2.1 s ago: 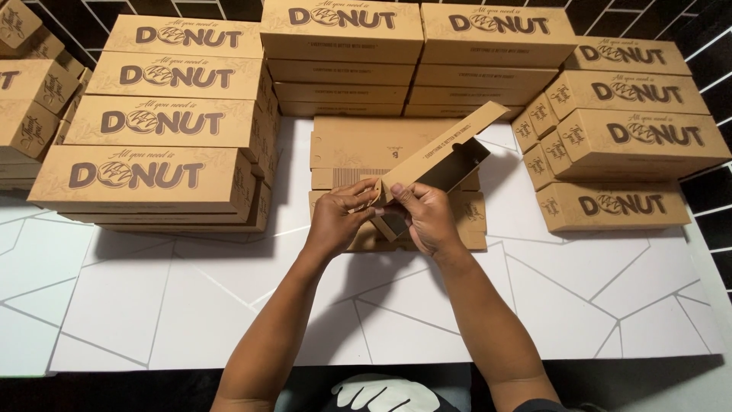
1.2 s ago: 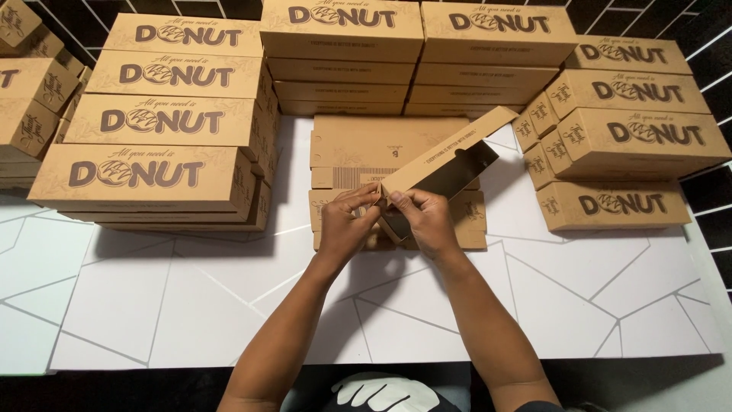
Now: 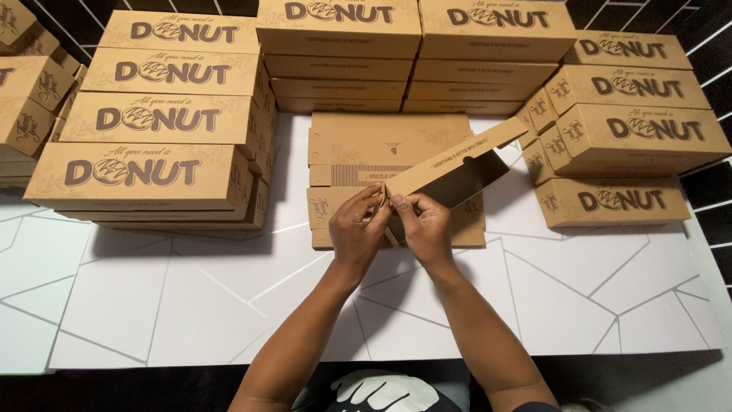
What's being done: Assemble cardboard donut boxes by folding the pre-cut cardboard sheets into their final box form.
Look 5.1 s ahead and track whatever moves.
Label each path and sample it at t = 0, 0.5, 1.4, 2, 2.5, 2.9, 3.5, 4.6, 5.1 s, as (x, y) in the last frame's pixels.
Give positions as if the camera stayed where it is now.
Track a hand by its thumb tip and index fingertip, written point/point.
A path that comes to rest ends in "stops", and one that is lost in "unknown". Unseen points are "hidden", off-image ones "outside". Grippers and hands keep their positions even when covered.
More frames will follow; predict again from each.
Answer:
brown cardboard donut box: (450, 177) (454, 180) (450, 190) (436, 181) (431, 184) (422, 183) stops
left hand: (386, 204)/(383, 193) (386, 207)/(389, 193) (384, 206)/(381, 198) (368, 181)/(363, 177) (356, 179)/(362, 162) (352, 169)/(358, 160) (353, 165)/(356, 154) stops
right hand: (393, 197)/(392, 206) (398, 200)/(397, 203) (391, 209)/(390, 190) (406, 159)/(400, 172) (394, 163)/(394, 179) (395, 162)/(395, 178) (399, 162)/(398, 181) (397, 161)/(399, 179) (393, 159)/(393, 179)

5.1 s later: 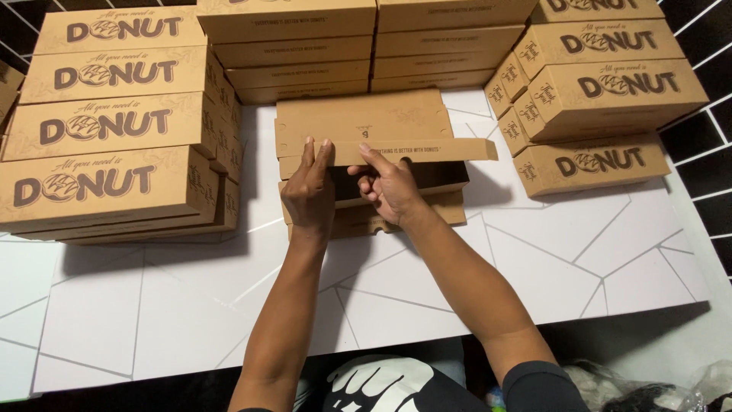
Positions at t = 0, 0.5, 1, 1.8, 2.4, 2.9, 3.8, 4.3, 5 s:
brown cardboard donut box: (395, 171) (376, 172) (351, 175) (351, 174) (349, 174) (339, 170) (328, 170) (328, 167) (323, 161)
left hand: (324, 155)/(327, 141) (289, 151)/(296, 128) (352, 163)/(359, 156) (325, 182)/(313, 159) (406, 217)/(370, 214) (401, 197)/(401, 213) (399, 210)/(391, 206) (393, 206)/(383, 206) (394, 195)/(397, 190)
right hand: (359, 145)/(362, 165) (434, 148)/(428, 167) (452, 186)/(445, 191) (416, 212)/(406, 186) (411, 221)/(398, 190) (395, 222)/(402, 187) (410, 202)/(400, 193) (407, 200)/(403, 195) (405, 191)/(403, 183)

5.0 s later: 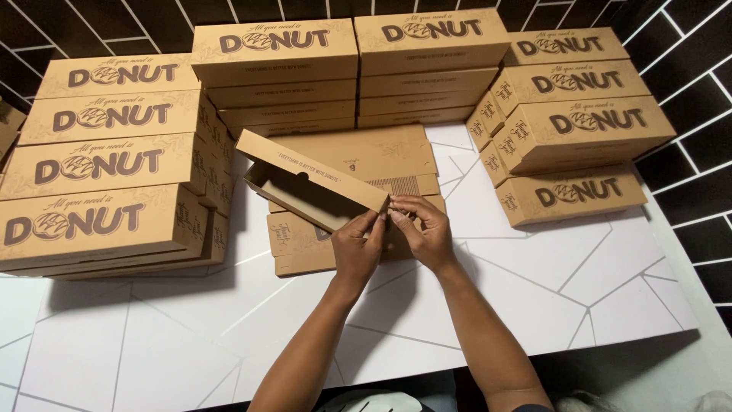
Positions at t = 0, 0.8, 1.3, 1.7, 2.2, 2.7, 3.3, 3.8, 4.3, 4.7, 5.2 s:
brown cardboard donut box: (315, 185) (315, 187) (308, 208) (316, 214) (316, 215) (333, 187) (331, 178) (337, 175) (346, 179) (356, 208) (360, 209)
left hand: (382, 216)/(385, 211) (381, 217)/(382, 217) (383, 218)/(387, 216) (384, 218)/(397, 220) (412, 222)/(393, 211) (388, 217)/(381, 219) (360, 206)/(367, 215) (366, 208)/(371, 209) (398, 228)/(398, 219) (278, 221)/(255, 169) (272, 217)/(283, 180)
right hand: (392, 212)/(390, 205) (392, 216)/(391, 208) (392, 221)/(394, 208) (396, 220)/(402, 201) (407, 218)/(406, 184) (394, 228)/(405, 197) (373, 226)/(383, 191) (378, 224)/(383, 197) (415, 219)/(421, 182) (441, 209)/(437, 169) (446, 207)/(439, 166)

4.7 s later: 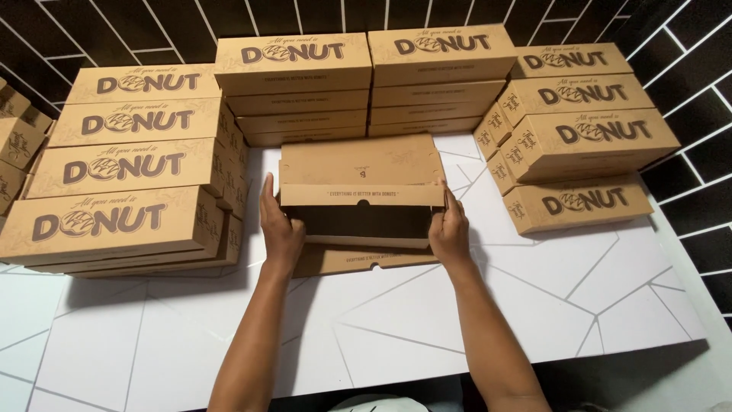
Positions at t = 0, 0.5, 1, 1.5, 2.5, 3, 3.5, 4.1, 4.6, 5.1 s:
brown cardboard donut box: (363, 213) (367, 213) (365, 217) (367, 220) stops
left hand: (287, 224)/(267, 173) (282, 220)/(293, 184) (282, 213)/(296, 190) (282, 219)/(298, 182) (303, 256)/(316, 227) (302, 255)/(317, 232) (333, 251)/(335, 231) (332, 243)/(337, 231) stops
right hand: (445, 215)/(442, 176) (451, 214)/(444, 173) (453, 214)/(440, 180) (452, 210)/(435, 173) (447, 234)/(426, 210) (444, 248)/(434, 220) (422, 235)/(429, 222) (373, 238)/(373, 236) (430, 221)/(430, 215) (381, 198)/(381, 195)

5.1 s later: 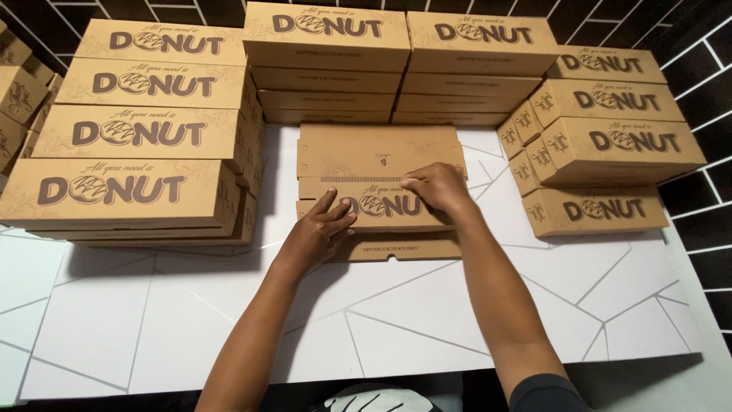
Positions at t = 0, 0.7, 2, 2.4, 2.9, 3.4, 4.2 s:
brown cardboard donut box: (391, 206) (395, 205) (389, 191) (390, 190) (394, 189) (389, 204) (386, 202)
left hand: (351, 230)/(358, 218) (346, 226)/(352, 209) (347, 198)/(354, 194) (344, 198)/(354, 192) (336, 203)/(334, 169) (357, 226)/(364, 223) (341, 210)/(309, 174)
right hand: (402, 184)/(402, 180) (434, 239)/(437, 206) (428, 199)/(429, 199) (455, 199)/(456, 199) (447, 203)/(457, 178) (395, 225)/(399, 225) (449, 217)/(464, 195)

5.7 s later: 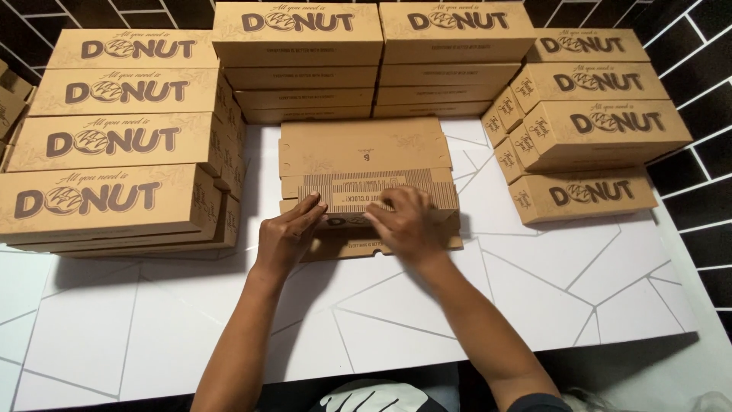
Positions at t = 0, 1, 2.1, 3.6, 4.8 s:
left hand: (320, 213)/(327, 206) (318, 203)/(311, 184) (333, 225)/(336, 223) (336, 212)/(341, 205) (320, 226)/(294, 187)
right hand: (371, 212)/(368, 208) (447, 202)/(469, 166) (406, 224)/(410, 225) (409, 209)/(411, 203) (432, 225)/(449, 197)

